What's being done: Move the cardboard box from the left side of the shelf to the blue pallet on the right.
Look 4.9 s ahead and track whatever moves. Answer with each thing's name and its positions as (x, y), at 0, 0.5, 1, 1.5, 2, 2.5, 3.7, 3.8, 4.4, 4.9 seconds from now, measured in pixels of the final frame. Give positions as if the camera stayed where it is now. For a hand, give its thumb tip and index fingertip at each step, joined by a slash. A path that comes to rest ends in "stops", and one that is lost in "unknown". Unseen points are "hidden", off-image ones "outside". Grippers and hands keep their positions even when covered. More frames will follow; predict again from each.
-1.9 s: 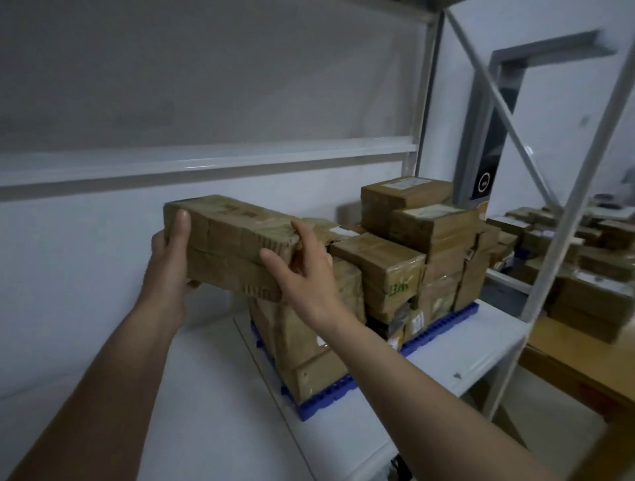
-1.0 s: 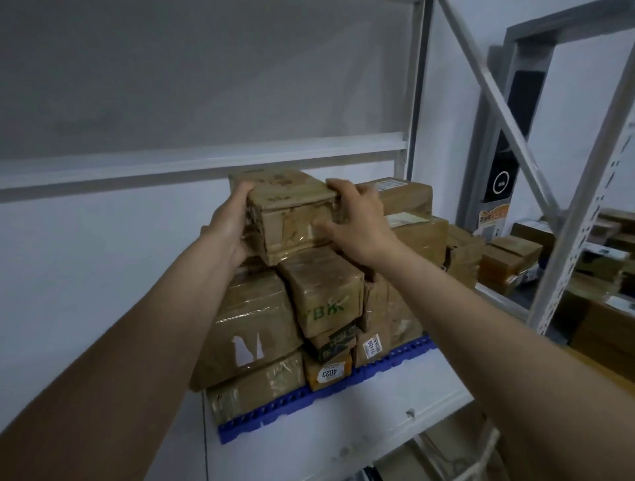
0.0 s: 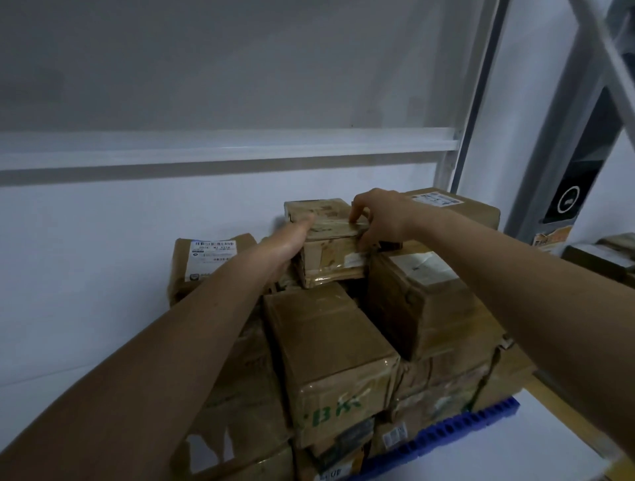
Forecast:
long worn taped cardboard box: (326, 239) (331, 245) stops
cardboard box with torn white label remnants: (230, 412) (230, 412) (230, 412) (230, 412) (214, 390) (212, 395) (211, 400) (210, 400) (195, 403) (195, 403)
left hand: (313, 213)/(319, 228) (325, 226)/(319, 234) (256, 204)/(243, 205) (15, 405)/(48, 409) (129, 368)/(166, 379) (123, 355)/(176, 365) (141, 350)/(191, 360) (127, 360)/(187, 363) (77, 391)/(101, 376) (341, 477)/(374, 454)
right hand: (355, 245)/(348, 220) (359, 252)/(351, 227) (277, 245)/(266, 215) outside/(67, 429) (136, 415)/(134, 365) (132, 376)/(153, 335) (158, 336)/(184, 294) (156, 334)/(183, 292) (144, 402)/(152, 341) (374, 456)/(377, 401)

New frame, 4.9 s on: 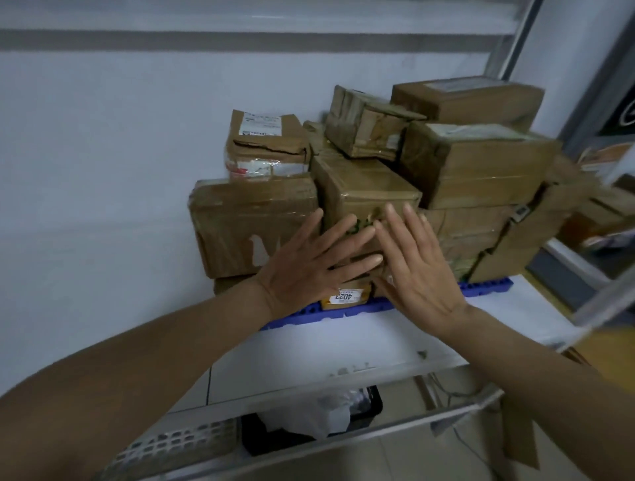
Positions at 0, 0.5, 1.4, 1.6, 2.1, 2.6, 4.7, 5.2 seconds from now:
left hand: (351, 273)/(376, 248) (347, 250)/(366, 224) (377, 275)/(409, 240) (437, 230)/(477, 161) (426, 213)/(463, 136) (562, 186)/(559, 113) (536, 171)/(514, 81) (535, 169)/(511, 79)
right hand: (377, 264)/(383, 216) (371, 262)/(374, 212) (405, 268)/(428, 233) (462, 230)/(478, 249) (453, 215)/(456, 253) (572, 212)/(527, 234) unknown

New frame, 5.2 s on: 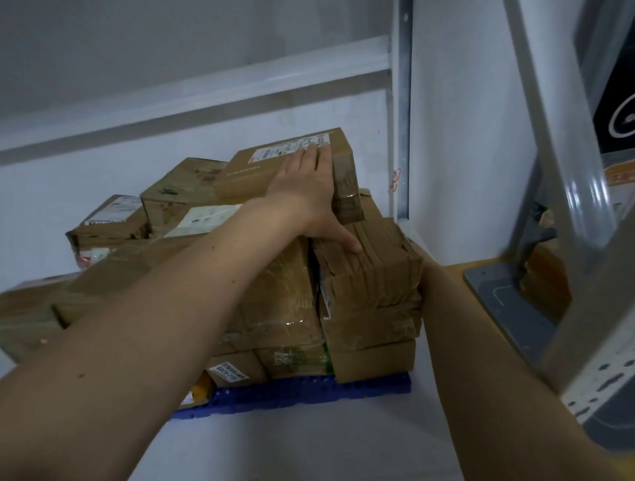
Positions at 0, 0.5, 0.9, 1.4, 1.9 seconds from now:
left hand: (360, 250)/(325, 139) (361, 242)/(325, 141) (266, 204)/(246, 164) (43, 246)/(48, 220) outside

